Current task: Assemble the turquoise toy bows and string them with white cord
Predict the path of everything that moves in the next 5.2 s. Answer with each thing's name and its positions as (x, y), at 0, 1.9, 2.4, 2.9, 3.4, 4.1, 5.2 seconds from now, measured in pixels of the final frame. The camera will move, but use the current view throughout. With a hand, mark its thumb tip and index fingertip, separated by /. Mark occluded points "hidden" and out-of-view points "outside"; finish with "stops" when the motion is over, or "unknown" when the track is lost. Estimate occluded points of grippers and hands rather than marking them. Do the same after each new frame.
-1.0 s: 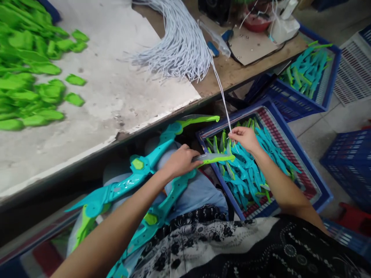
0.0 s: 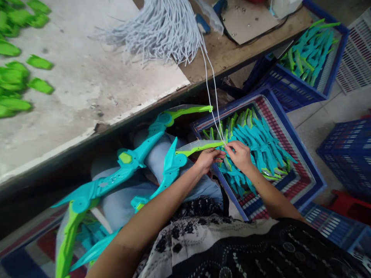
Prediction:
white cord: (209, 97) (176, 199) (181, 195) stops
white cord: (216, 89) (203, 96) (182, 103) (178, 105) (177, 106) (176, 108) hidden
left hand: (222, 151)/(223, 152) (117, 228)/(121, 224) (201, 121)/(203, 121) (204, 119)/(208, 118) (205, 119)/(209, 117) (211, 120)/(212, 119) unknown
right hand: (226, 146)/(225, 149) (232, 129)/(233, 130) (217, 95)/(218, 98) (211, 96)/(211, 99) (210, 99)/(209, 100) (208, 107)/(207, 109) (216, 127)/(214, 112)

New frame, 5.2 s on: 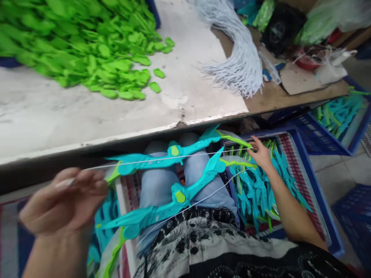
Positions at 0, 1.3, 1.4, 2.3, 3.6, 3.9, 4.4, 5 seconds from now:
turquoise toy bow with green tips: (174, 154) (175, 158) (174, 159) (159, 172) (188, 156) (189, 156) (190, 155) (136, 190)
white cord: hidden (135, 191) (133, 192) (193, 166) (142, 189) (141, 189) (148, 190) (134, 195)
right hand: (248, 149)/(249, 136) (168, 166)/(159, 159) (167, 166)/(158, 160) (126, 169)/(135, 171) (161, 165)/(159, 158) (161, 165)/(159, 157) (160, 166)/(158, 159) (31, 188)/(44, 188)

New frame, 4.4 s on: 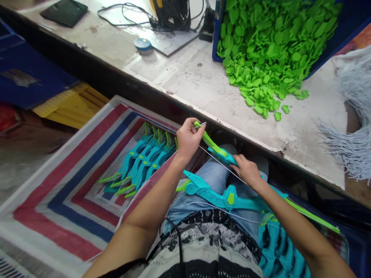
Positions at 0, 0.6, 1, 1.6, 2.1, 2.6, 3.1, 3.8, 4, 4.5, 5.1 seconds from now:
turquoise toy bow with green tips: (259, 177) (247, 178) (249, 177) (246, 173) (248, 175) (252, 175) (252, 174) (255, 174) (252, 177) stops
white cord: (232, 214) (232, 214) (232, 214) (232, 214) (232, 214) (232, 214) (232, 214) (232, 214) (232, 214) (213, 213) (238, 243)
white cord: (246, 183) (219, 181) (220, 176) (227, 188) (228, 204) (238, 201) (237, 195) (199, 159) (222, 190) (228, 209) (228, 209)
left hand: (204, 126)/(200, 123) (199, 133)/(197, 132) (198, 132)/(203, 135) (184, 126)/(187, 126) (192, 128)/(189, 131) (200, 131)/(198, 129) (203, 134)/(201, 134) (194, 140)/(197, 135) (191, 189)/(190, 189) (192, 203)/(187, 213) (208, 214)/(209, 215)
right hand: (232, 165)/(232, 158) (198, 129)/(200, 133) (225, 88)/(225, 95) (194, 131)/(193, 134) (193, 131)/(187, 126) (198, 127)/(195, 129) (203, 131)/(203, 134) (208, 135)/(205, 137) (198, 153)/(194, 155) (186, 185)/(179, 173) (188, 187)/(181, 179)

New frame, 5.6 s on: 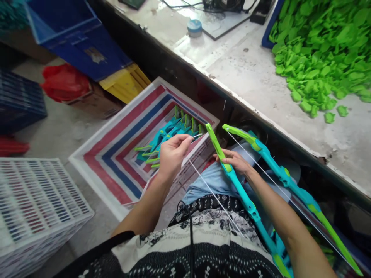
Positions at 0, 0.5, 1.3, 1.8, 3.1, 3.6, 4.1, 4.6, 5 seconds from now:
turquoise toy bow with green tips: (249, 207) (248, 207) (247, 207) (247, 206) (242, 207) (239, 205) (230, 197) (228, 196) (233, 189)
white cord: (216, 198) (215, 191) (215, 194) (215, 193) (217, 194) (215, 195) (222, 188) (224, 189) (236, 191)
left hand: (192, 138)/(191, 140) (200, 133)/(200, 135) (199, 135)/(199, 137) (200, 135)/(201, 136) (204, 133)/(201, 127) (197, 131)/(197, 130) (199, 125)/(203, 125) (196, 118)/(196, 120) (204, 117)/(202, 119)
right hand: (221, 161)/(214, 151) (220, 161)/(213, 152) (219, 161)/(213, 150) (219, 160)/(213, 150) (214, 160)/(211, 149) (201, 126)/(198, 122) (219, 101)/(220, 104) (199, 127)/(198, 130) (203, 116)/(199, 118)

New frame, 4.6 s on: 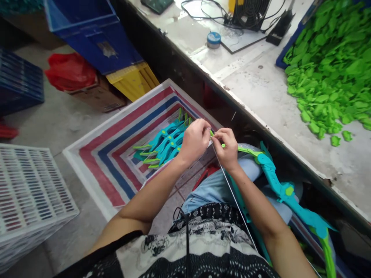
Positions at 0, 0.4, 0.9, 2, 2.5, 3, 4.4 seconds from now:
turquoise toy bow with green tips: (287, 192) (287, 192) (287, 192) (287, 192) (287, 198) (276, 199) (281, 188)
turquoise toy bow with green tips: (247, 216) (252, 210) (256, 209) (256, 224) (253, 216) (250, 206) (261, 211)
white cord: (238, 205) (252, 210) (259, 217) (235, 206) (271, 185) stops
small green plastic cap: (335, 141) (335, 141) (335, 141) (335, 141) (335, 141) (335, 141) (308, 177)
left hand: (211, 128)/(211, 131) (222, 130)/(218, 130) (222, 128)/(218, 131) (219, 144)/(220, 147) (229, 199)/(239, 199) (236, 197)/(245, 187) (279, 186)/(271, 180)
right hand: (213, 138)/(212, 140) (220, 128)/(215, 129) (223, 132)/(216, 130) (222, 140)/(218, 143) (269, 185)/(276, 177) (270, 193)/(262, 183) (317, 178)/(307, 173)

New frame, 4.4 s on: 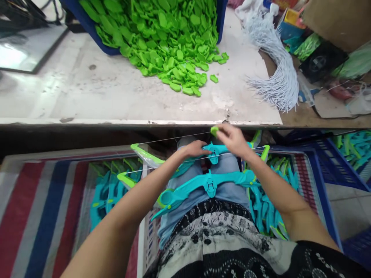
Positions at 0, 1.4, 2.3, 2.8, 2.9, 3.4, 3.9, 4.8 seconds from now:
small green plastic cap: (214, 130) (214, 152) (213, 152) stops
small green plastic cap: (214, 79) (214, 79) (214, 79) (214, 79) (214, 79) (214, 79) (214, 79) (219, 184)
left hand: (211, 152)/(208, 150) (214, 150)/(208, 151) (217, 147)/(210, 150) (218, 151)/(207, 150) (218, 151)/(207, 150) (215, 151)/(207, 151) (216, 149)/(207, 153) (214, 179)/(215, 176)
right hand: (216, 127)/(212, 127) (211, 154)/(217, 141) (211, 153)/(211, 144) (213, 156)/(216, 152) (212, 156)/(217, 151) (210, 156)/(217, 141) (213, 85)/(215, 85) (217, 190)/(220, 191)

